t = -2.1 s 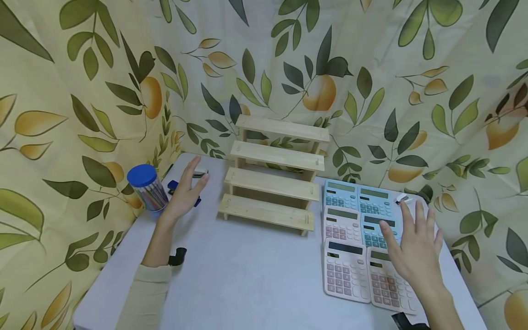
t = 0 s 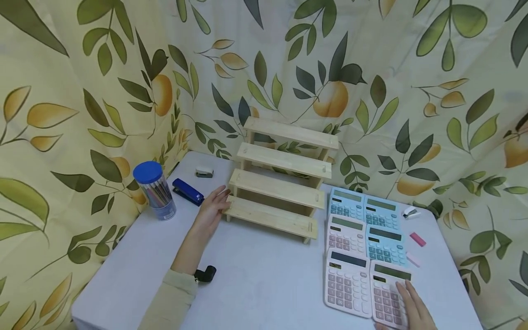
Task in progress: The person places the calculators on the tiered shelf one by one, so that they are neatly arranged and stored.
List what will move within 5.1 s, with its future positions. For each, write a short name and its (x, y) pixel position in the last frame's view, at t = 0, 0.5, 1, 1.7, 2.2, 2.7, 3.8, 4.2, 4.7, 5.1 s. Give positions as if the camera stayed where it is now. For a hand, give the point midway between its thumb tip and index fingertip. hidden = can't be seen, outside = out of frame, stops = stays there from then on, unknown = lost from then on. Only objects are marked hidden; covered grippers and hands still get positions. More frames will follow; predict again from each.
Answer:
pink calculator: (394, 295) (393, 295) (392, 295) (396, 293) (402, 282) (400, 263) (367, 214) (354, 200) (341, 183) (329, 170)
right hand: (394, 300) (389, 295) (390, 295) (396, 290) (403, 283) (399, 267) (363, 220) (351, 206) (337, 190) (327, 177)

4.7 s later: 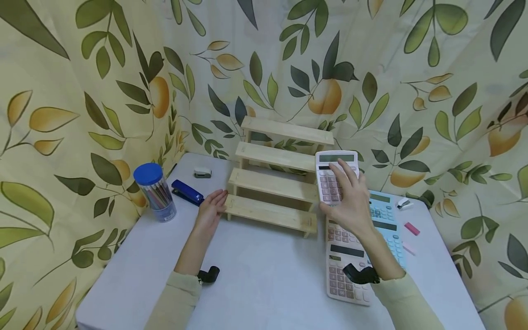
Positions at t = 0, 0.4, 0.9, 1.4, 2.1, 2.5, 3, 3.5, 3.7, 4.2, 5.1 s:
pink calculator: (338, 177) (327, 165) (314, 152) (295, 135) (274, 125) (267, 121) stops
right hand: (335, 184) (325, 172) (311, 158) (291, 140) (269, 127) (263, 121) (264, 123) (274, 132) (280, 139) (304, 162) (329, 199)

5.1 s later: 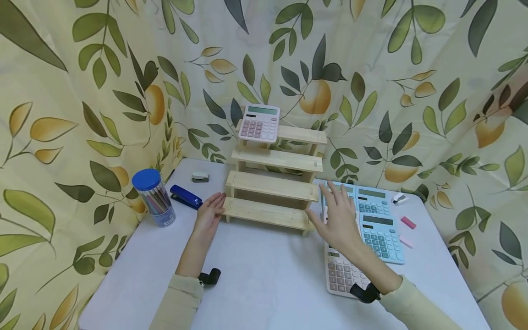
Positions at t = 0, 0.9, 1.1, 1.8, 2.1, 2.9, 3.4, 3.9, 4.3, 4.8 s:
pink calculator: (346, 270) (346, 270) (346, 270) (346, 270) (346, 270) (342, 264) (344, 263) (349, 253) (349, 235) (353, 214)
right hand: (322, 197) (340, 241) (341, 250) (336, 264) (335, 266) (337, 266) (339, 263) (342, 252) (343, 235) (348, 215)

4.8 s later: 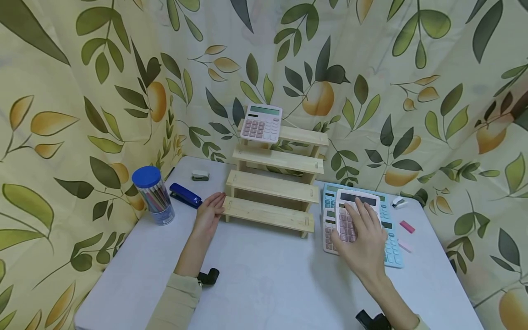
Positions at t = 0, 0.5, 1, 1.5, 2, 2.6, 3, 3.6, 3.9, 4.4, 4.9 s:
pink calculator: (358, 217) (356, 202) (355, 191) (348, 176) (337, 156) (322, 140) (310, 134) (306, 131) stops
right hand: (349, 217) (346, 201) (345, 190) (339, 176) (329, 157) (315, 141) (303, 135) (302, 128) (311, 135) (329, 160) (342, 193)

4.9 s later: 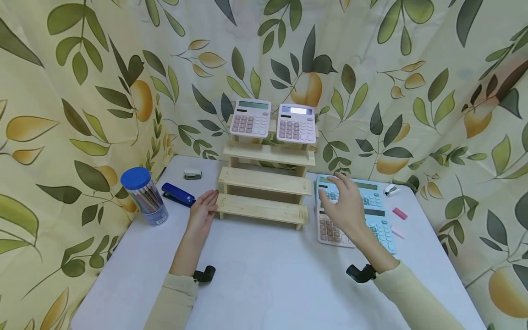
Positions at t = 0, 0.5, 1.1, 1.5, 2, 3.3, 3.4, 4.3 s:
right hand: (333, 185) (341, 213) (332, 230) (330, 231) (328, 231) (328, 228) stops

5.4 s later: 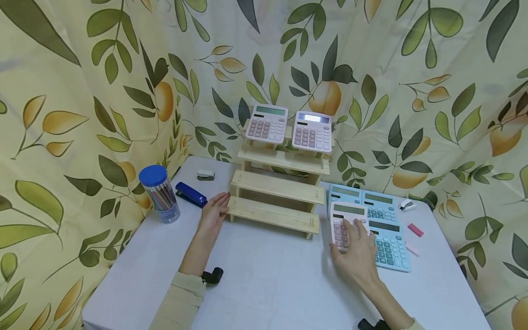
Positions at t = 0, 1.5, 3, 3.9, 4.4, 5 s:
pink calculator: (350, 227) (351, 206) (321, 184) (307, 176) (300, 170) (286, 165)
right hand: (346, 233) (347, 214) (319, 191) (305, 184) (297, 178) (282, 171)

